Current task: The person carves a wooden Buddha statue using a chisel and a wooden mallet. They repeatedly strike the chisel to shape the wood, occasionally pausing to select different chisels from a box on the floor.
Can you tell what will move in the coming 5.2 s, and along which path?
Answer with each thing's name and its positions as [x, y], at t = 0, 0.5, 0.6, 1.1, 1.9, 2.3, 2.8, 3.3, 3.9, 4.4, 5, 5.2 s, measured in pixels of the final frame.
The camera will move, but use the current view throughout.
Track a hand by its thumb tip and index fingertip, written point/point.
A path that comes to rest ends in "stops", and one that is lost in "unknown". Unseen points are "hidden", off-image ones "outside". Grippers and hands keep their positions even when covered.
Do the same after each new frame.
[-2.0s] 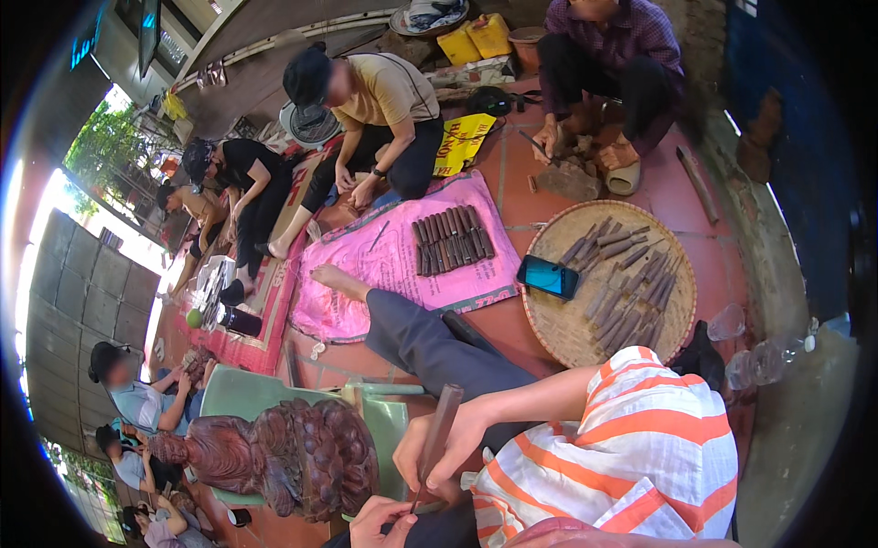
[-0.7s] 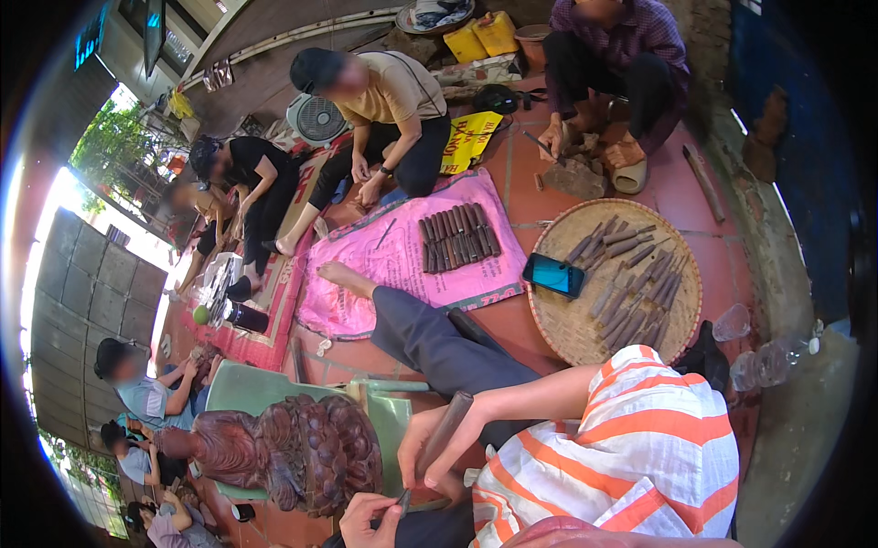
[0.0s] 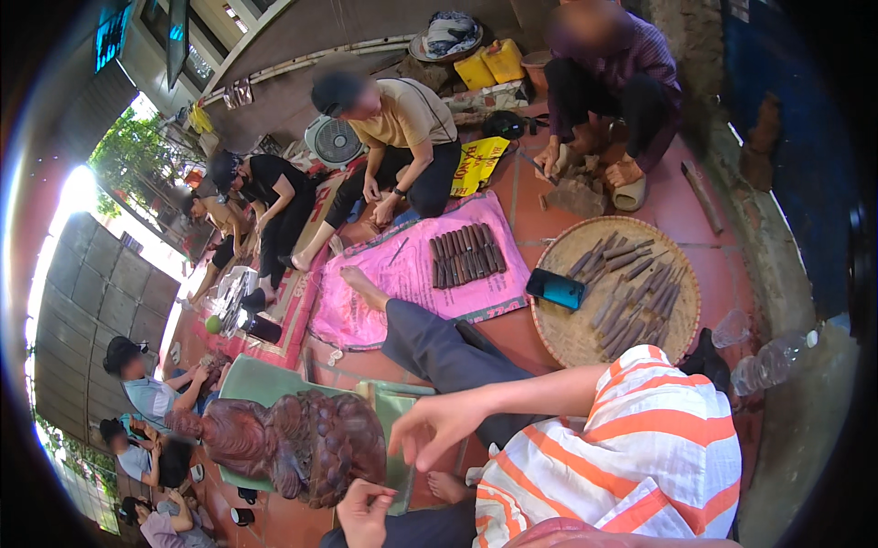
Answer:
chisel with dark wooden handle: [377, 449] [263, 470] [264, 476] [268, 464] [282, 464] [332, 446] [331, 392] [231, 376] [208, 361] [216, 370] [208, 357] [207, 359]
left hand: [386, 501]/[382, 499] [347, 505]/[336, 497] [350, 508]/[338, 500] [350, 501]/[339, 493] [357, 499]/[350, 494] [372, 502]/[368, 498] [316, 464]/[313, 455] [232, 444]/[224, 442] [204, 444]/[191, 443] [227, 442]/[226, 442] [214, 413]/[191, 428] [210, 418]/[193, 431]
right hand: [422, 465]/[399, 455] [390, 325]/[389, 317] [379, 307]/[378, 293] [461, 338]/[459, 320] [505, 452]/[501, 440] [475, 476]/[463, 482] [330, 432]/[315, 428] [225, 414]/[226, 412] [202, 390]/[208, 394] [215, 419]/[220, 416] [201, 392]/[204, 393] [198, 395]/[202, 397]

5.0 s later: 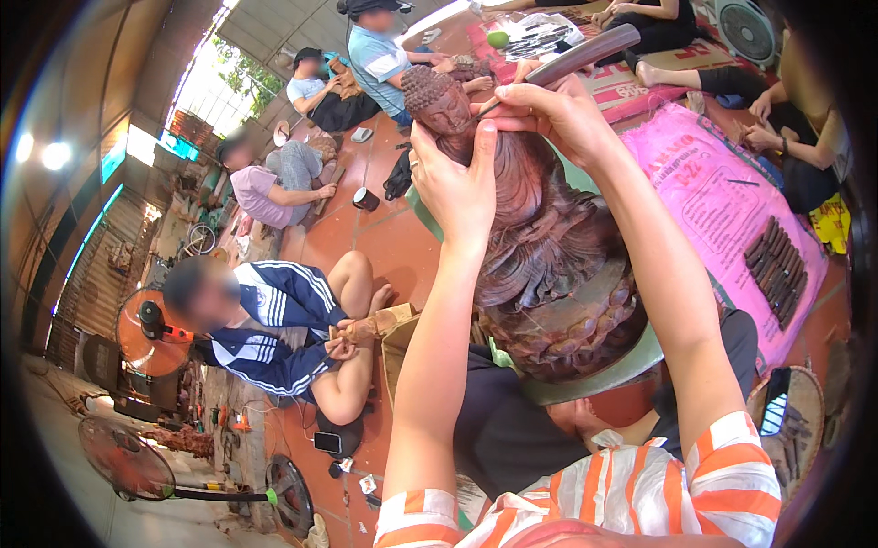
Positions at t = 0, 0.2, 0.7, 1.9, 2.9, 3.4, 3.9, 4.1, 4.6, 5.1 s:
chisel with dark wooden handle: [567, 62] [572, 64] [572, 65] [572, 70] [583, 76] [580, 69] [582, 80] stops
left hand: [493, 125]/[426, 111] [476, 124]/[426, 117] [480, 123]/[421, 112] [472, 127]/[418, 114] [479, 125]/[417, 116] [477, 126]/[416, 115] [478, 130]/[416, 112] [481, 126]/[416, 112] [475, 127]/[419, 114] [477, 134]/[418, 116]
right hand: [504, 87]/[506, 91] [503, 87]/[504, 94] [503, 90]/[513, 98] [495, 102]/[506, 107] [504, 94]/[510, 101] [497, 100]/[506, 100] [502, 106]/[510, 110] [505, 103]/[511, 104] [495, 105]/[506, 106] [495, 112]/[502, 114]

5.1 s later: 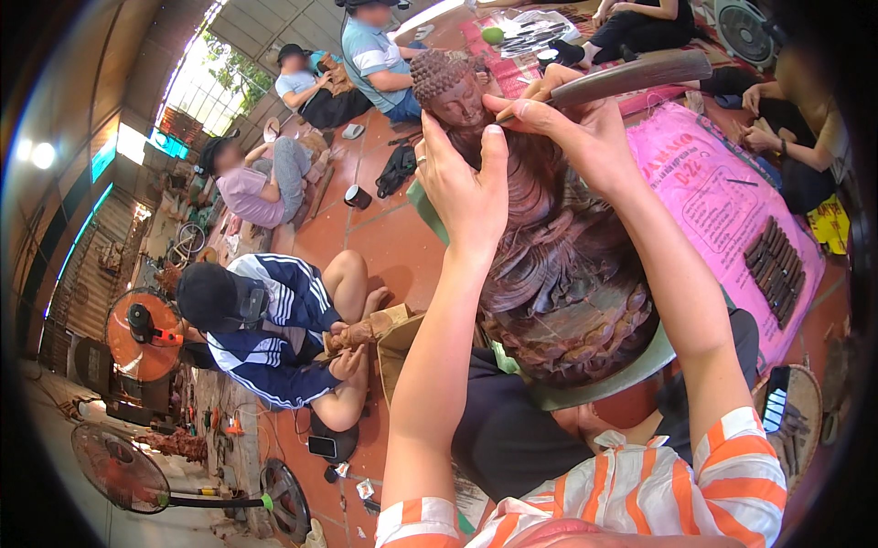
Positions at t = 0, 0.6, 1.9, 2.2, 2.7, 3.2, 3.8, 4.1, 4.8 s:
chisel with dark wooden handle: [613, 81] [619, 92] [652, 171] [642, 156] [613, 112] [610, 103] [613, 111] [616, 145] [617, 150]
left hand: [495, 127]/[430, 107] [488, 119]/[447, 103] [516, 182]/[505, 188] [503, 170]/[494, 170] [519, 153]/[444, 119] [521, 150]/[452, 119] stops
right hand: [520, 104]/[527, 107] [517, 99]/[523, 105] [557, 195]/[552, 177] [594, 177]/[568, 180] [557, 130]/[570, 131] [543, 123]/[562, 122] [528, 131]/[547, 128] [525, 148]/[547, 141] [520, 151]/[547, 141]

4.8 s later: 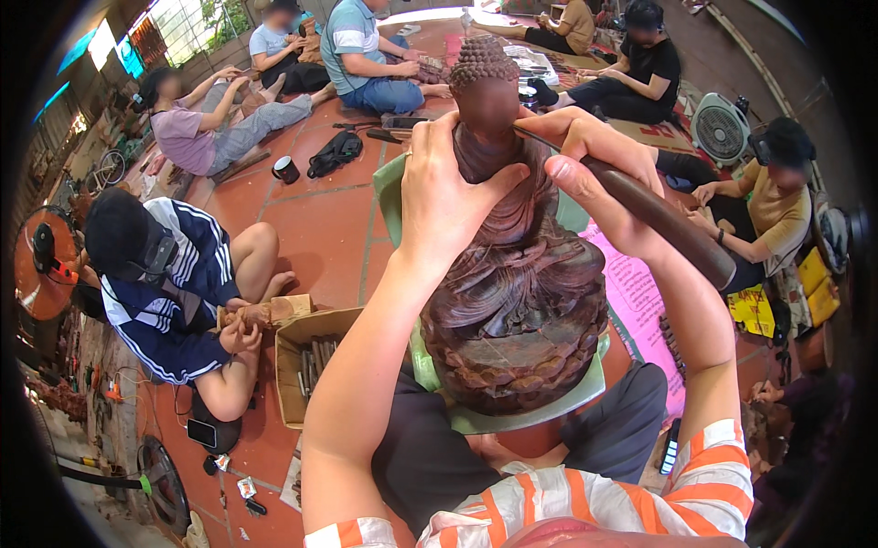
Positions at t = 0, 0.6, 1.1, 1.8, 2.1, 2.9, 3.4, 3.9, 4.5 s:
chisel with dark wooden handle: [641, 201] [633, 205] [652, 196] [647, 196] [647, 206] [628, 221] [658, 168] [681, 345] [657, 366]
left hand: [518, 172]/[465, 114] [519, 171]/[468, 115] [519, 170]/[466, 117] [516, 172]/[462, 115] [518, 171]/[462, 116] [516, 171]/[461, 118] [515, 172]/[459, 119] [501, 176]/[469, 140] [602, 438]/[606, 427]
right hand: [552, 170]/[571, 170] [531, 168]/[559, 161] [569, 174]/[577, 181] [564, 161]/[555, 160] [553, 162]/[561, 163] [534, 169]/[552, 175] [560, 161]/[575, 162] [648, 329]/[634, 322] [637, 437]/[626, 399]

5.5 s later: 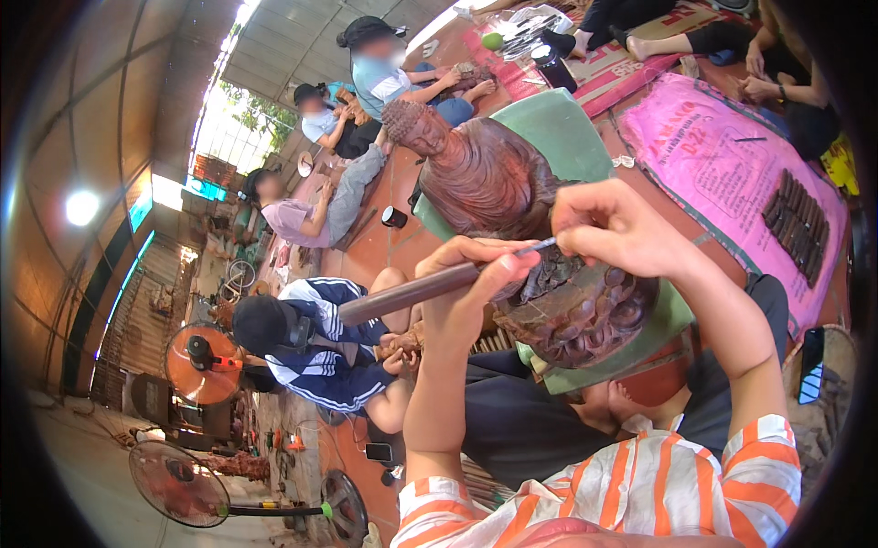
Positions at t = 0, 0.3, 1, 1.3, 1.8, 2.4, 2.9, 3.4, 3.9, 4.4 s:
chisel with dark wooden handle: [428, 286] [362, 270] [375, 250] [373, 250] [380, 251] [380, 254] [384, 256] [387, 257] stops
left hand: [508, 256]/[505, 257] [413, 203]/[408, 211] [421, 181]/[408, 189] [417, 180]/[407, 190] [419, 181]/[410, 193] [421, 179]/[411, 191] [425, 178]/[417, 191] [433, 182]/[425, 195] [427, 179]/[415, 189] [428, 178]/[418, 190]
right hand: [564, 244]/[573, 248] [489, 173]/[465, 99] [462, 187]/[453, 125] stops

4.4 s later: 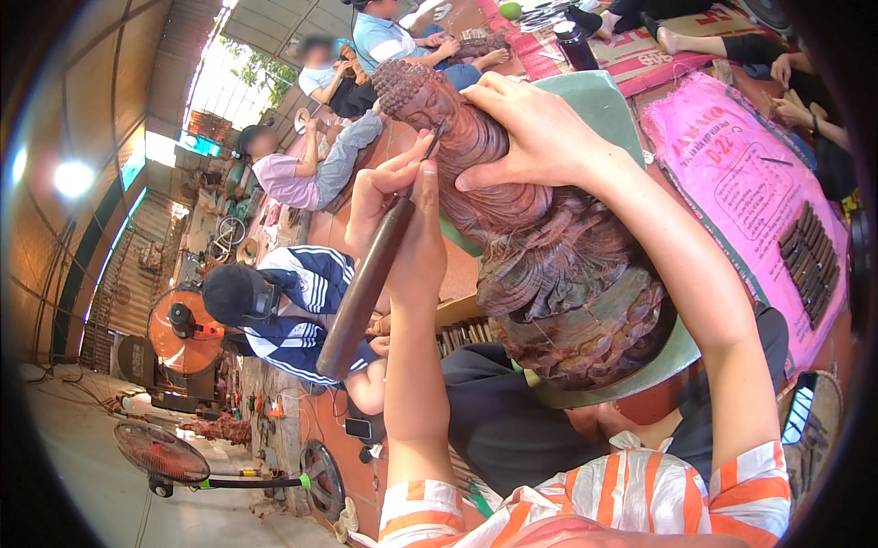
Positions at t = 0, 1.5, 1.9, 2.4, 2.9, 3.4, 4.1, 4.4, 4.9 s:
chisel with dark wooden handle: [375, 269] [408, 273] [386, 269] [418, 262] [353, 249] [388, 270] [394, 266] stops
left hand: [429, 163]/[415, 178] [439, 154]/[428, 171] [435, 153]/[422, 168] [446, 147]/[441, 162] [429, 168]/[417, 177] [437, 156]/[422, 177] [435, 150]/[428, 166] stops

